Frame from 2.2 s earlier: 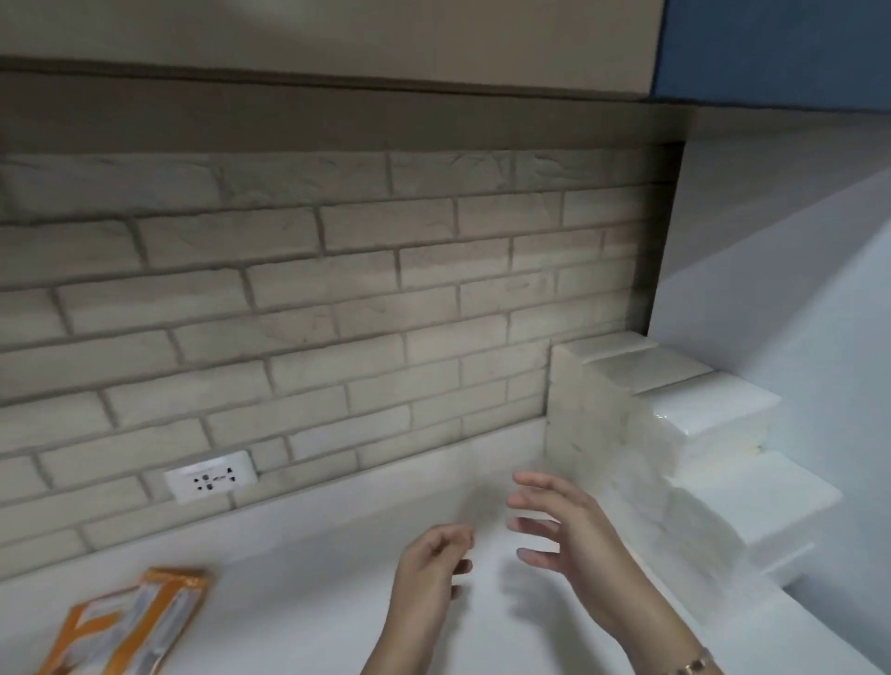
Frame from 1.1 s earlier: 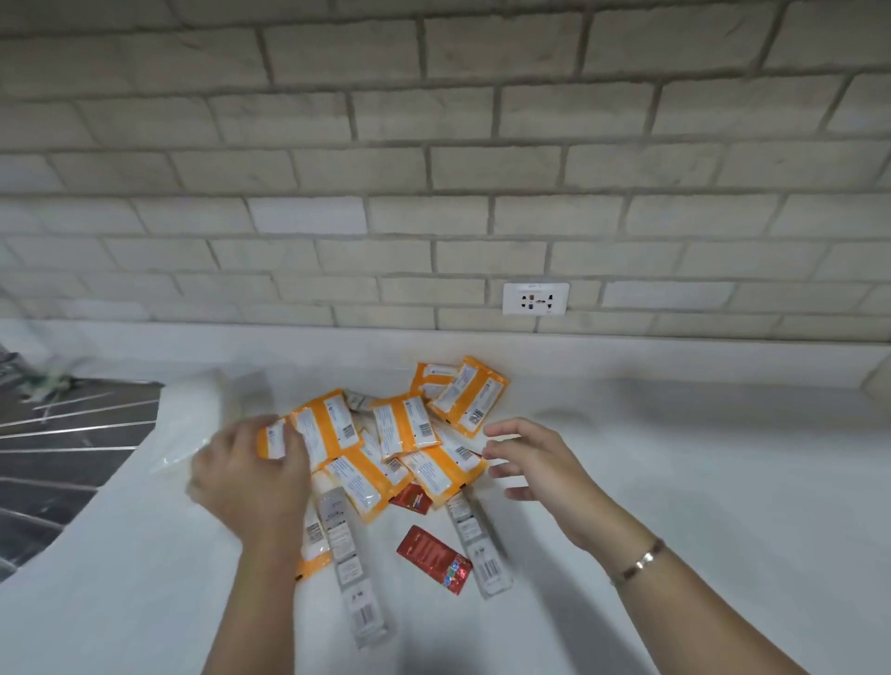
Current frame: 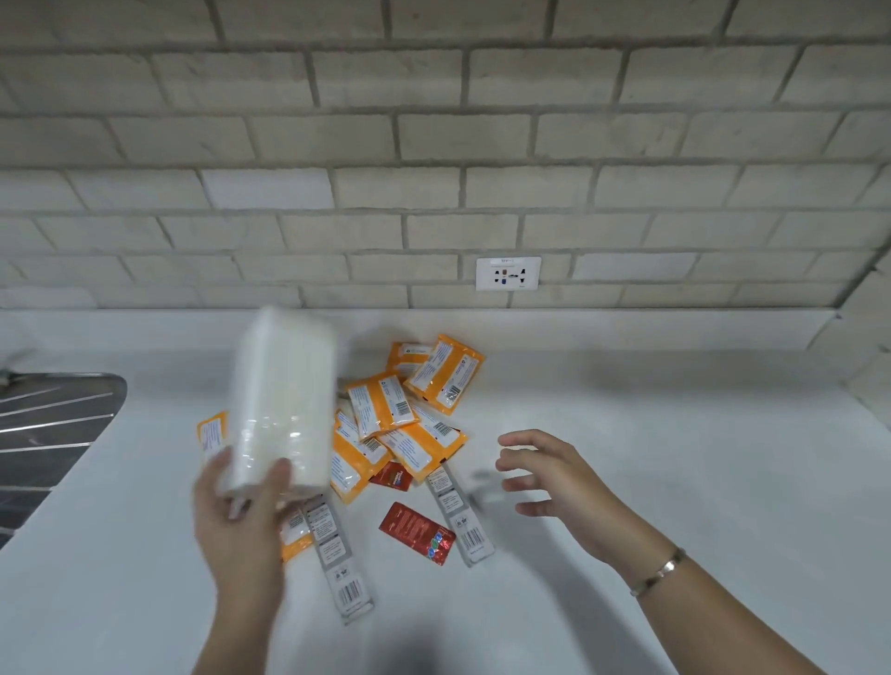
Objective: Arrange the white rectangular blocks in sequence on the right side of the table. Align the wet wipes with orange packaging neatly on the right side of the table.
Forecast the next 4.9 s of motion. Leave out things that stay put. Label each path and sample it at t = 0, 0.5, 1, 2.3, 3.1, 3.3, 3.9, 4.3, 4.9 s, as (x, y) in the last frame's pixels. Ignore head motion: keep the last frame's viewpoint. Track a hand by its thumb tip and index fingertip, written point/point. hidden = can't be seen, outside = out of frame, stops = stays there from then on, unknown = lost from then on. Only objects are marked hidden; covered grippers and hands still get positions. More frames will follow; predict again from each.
white wrapped tissue pack: (283, 404) (545, 445) (748, 424) outside outside outside stops
left hand: (295, 467)/(250, 453) (516, 486)/(497, 471) (780, 473)/(725, 429) outside outside outside (698, 454)/(697, 455) (528, 506)/(531, 504) (452, 465)/(440, 428)
right hand: (498, 450)/(496, 437) (558, 440)/(602, 421) (807, 417)/(793, 404) outside outside outside (858, 434)/(854, 425) (620, 465)/(616, 458) (531, 487)/(528, 484)

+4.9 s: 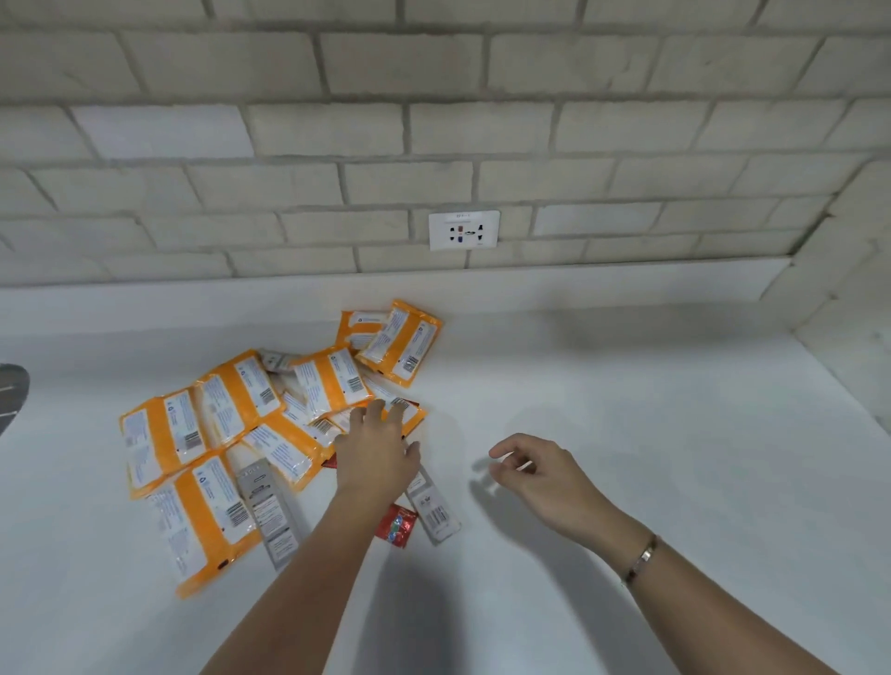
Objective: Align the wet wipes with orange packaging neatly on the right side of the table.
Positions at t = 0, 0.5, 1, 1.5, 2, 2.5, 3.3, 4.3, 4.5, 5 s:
orange wet wipes pack: (395, 415) (393, 398) (493, 427) (587, 433) (682, 382) (672, 345) (669, 315) stops
left hand: (412, 442)/(398, 404) (382, 433)/(381, 417) (458, 416)/(471, 412) (566, 441)/(573, 431) (671, 402)/(682, 384) (675, 384)/(657, 362) (679, 352)/(657, 333) (552, 411)/(562, 411) (496, 423)/(504, 424) (365, 442)/(369, 441)
right hand: (494, 465)/(491, 462) (534, 470)/(527, 465) (555, 443)/(549, 431) (628, 446)/(624, 438) (714, 394)/(712, 379) (688, 403)/(686, 379) (685, 353)/(685, 326) (619, 394)/(608, 390) (587, 388)/(568, 391) (495, 407)/(471, 415)

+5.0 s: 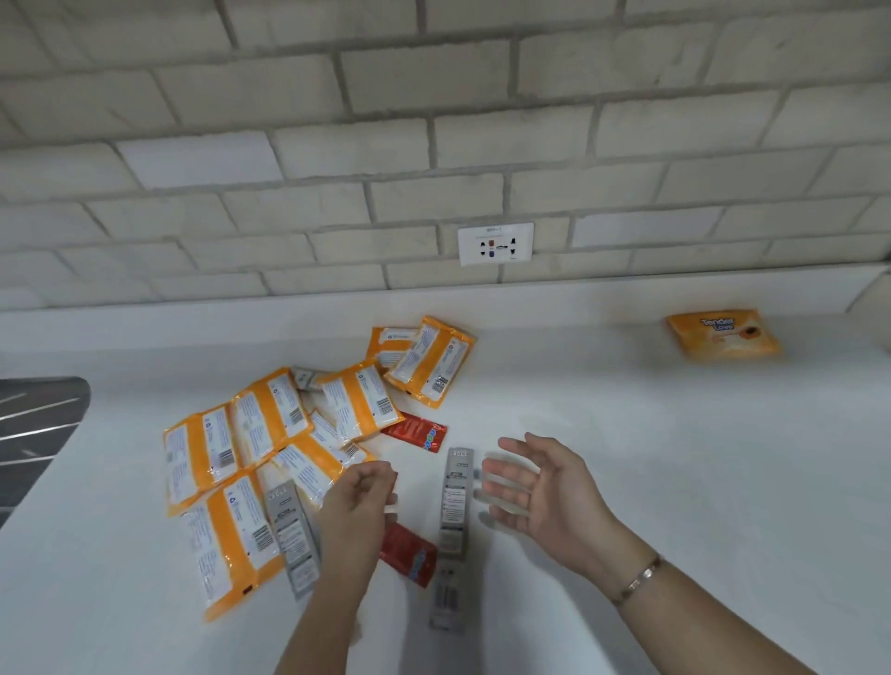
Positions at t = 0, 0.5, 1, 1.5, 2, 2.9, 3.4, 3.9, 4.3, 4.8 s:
orange wet wipes pack: (359, 402) (353, 389) (394, 390) (494, 458) (580, 459) (631, 410) (637, 347) (636, 334) stops
left hand: (385, 471)/(389, 470) (385, 431)/(392, 391) (403, 404)/(403, 387) (490, 448)/(484, 425) (549, 473)/(555, 465) (640, 450)/(637, 427) (645, 387)/(645, 355) (651, 373)/(640, 350) (613, 399)/(618, 393) (525, 460)/(533, 453)
right hand: (521, 440)/(497, 446) (509, 454)/(487, 461) (517, 451)/(504, 459) (538, 452)/(528, 451) (620, 467)/(611, 469) (651, 465)/(641, 427) (655, 387)/(645, 353) (652, 374)/(647, 336) (664, 395)/(660, 372) (596, 449)/(588, 428)

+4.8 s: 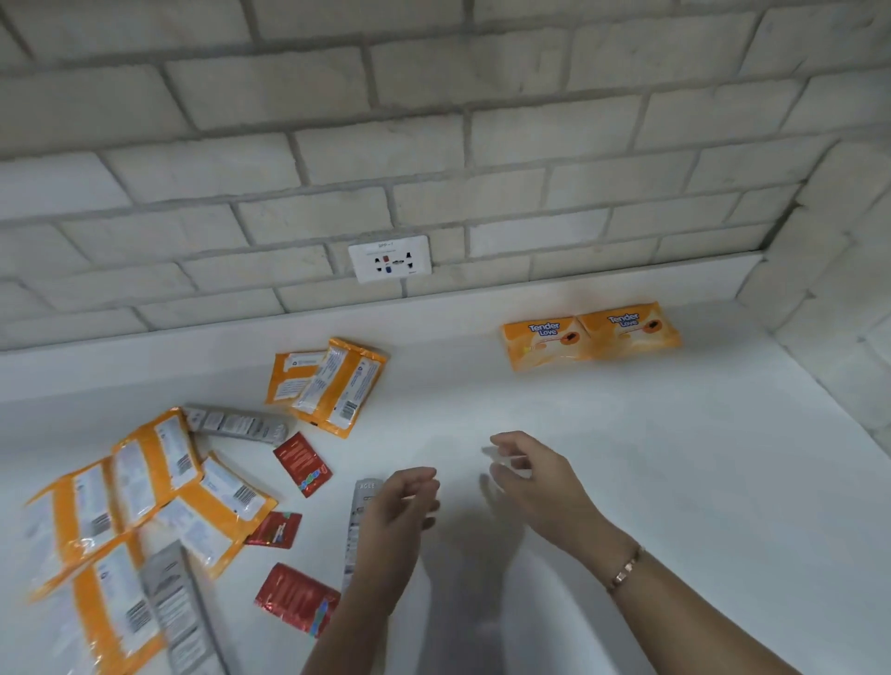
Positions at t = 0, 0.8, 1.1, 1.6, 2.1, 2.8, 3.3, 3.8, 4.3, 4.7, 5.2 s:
orange wet wipes pack: (216, 512) (218, 500) (215, 492) (217, 482) (359, 492) (473, 490) (562, 420) (566, 392) stops
left hand: (429, 488)/(436, 480) (239, 561)/(222, 518) (234, 532)/(236, 485) (186, 511)/(185, 485) (294, 518)/(283, 485) (423, 504)/(433, 486) (527, 432)/(532, 404) (568, 431)/(549, 403) (572, 427)/(550, 398) (548, 438)/(530, 406) (403, 437)/(411, 429)
right hand: (498, 468)/(491, 446) (361, 543)/(351, 532) (356, 551)/(347, 540) (385, 540)/(376, 530) (391, 514)/(387, 506) (511, 502)/(503, 507) (602, 423)/(602, 420) (606, 421)/(602, 402) (601, 414)/(600, 391) (610, 430)/(612, 392) (530, 500)/(518, 471)

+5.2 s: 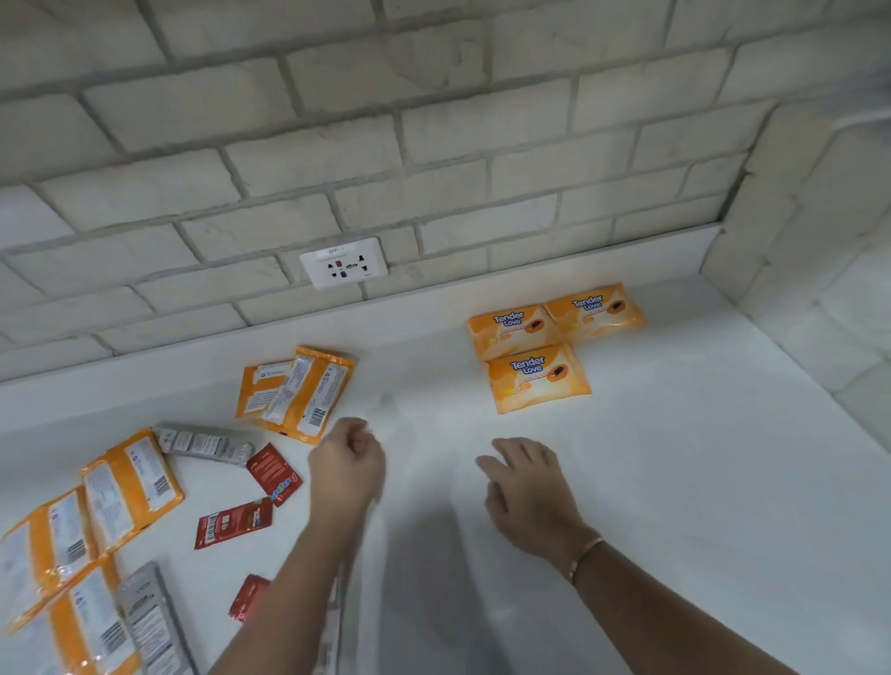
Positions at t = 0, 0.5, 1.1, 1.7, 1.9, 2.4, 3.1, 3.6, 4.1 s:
orange wet wipes pack: (306, 394) (319, 379) (336, 391) (424, 461) (473, 448) (653, 426) (641, 366) (625, 352) (627, 351)
left hand: (365, 439)/(373, 431) (330, 413)/(293, 388) (308, 388)/(352, 397) (384, 443)/(452, 474) (416, 447)/(464, 466) (610, 452)/(622, 454) (574, 412)/(559, 386) stops
right hand: (497, 490)/(485, 462) (444, 490)/(447, 445) (443, 489)/(447, 446) (465, 436)/(463, 428) (511, 436)/(513, 426) (692, 421)/(689, 421) (639, 401)/(631, 382) (622, 393)/(619, 368) (620, 389)/(616, 359)

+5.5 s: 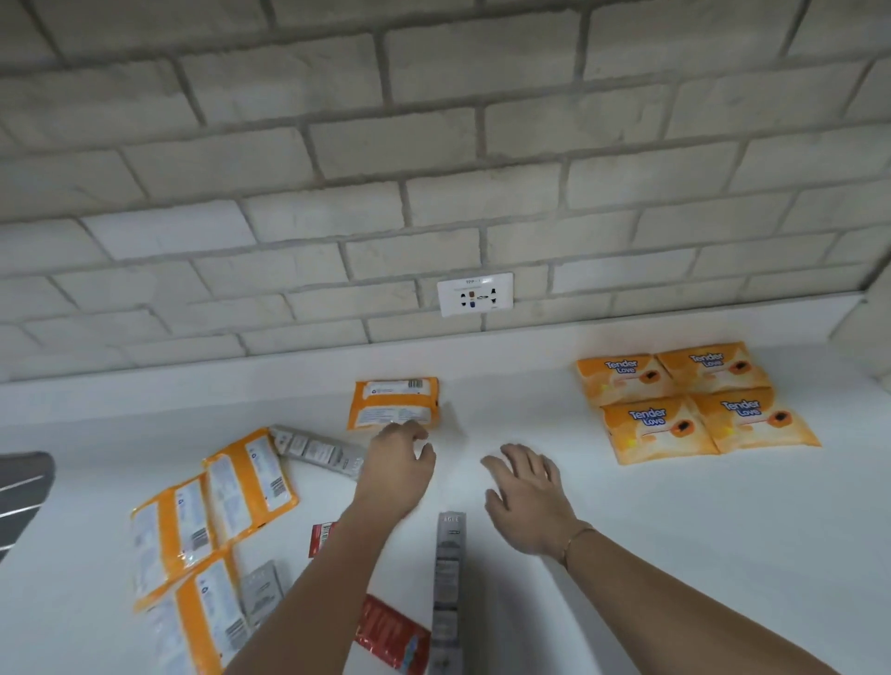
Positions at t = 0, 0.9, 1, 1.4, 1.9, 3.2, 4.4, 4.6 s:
orange wet wipes pack: (395, 402) (422, 412) (422, 413) (448, 411) (522, 448) (646, 361) (643, 371) (643, 371)
left hand: (425, 443)/(422, 430) (409, 448)/(405, 403) (409, 449)/(406, 397) (457, 441)/(436, 402) (537, 496)/(527, 453) (638, 368)/(621, 370) (522, 514)/(520, 492) (465, 536)/(468, 518)
right hand: (492, 492)/(487, 464) (496, 496)/(488, 468) (495, 494)/(486, 466) (496, 472)/(498, 473) (569, 475)/(544, 466) (690, 366)/(678, 358) (570, 545)/(559, 507) (525, 526)/(521, 481)

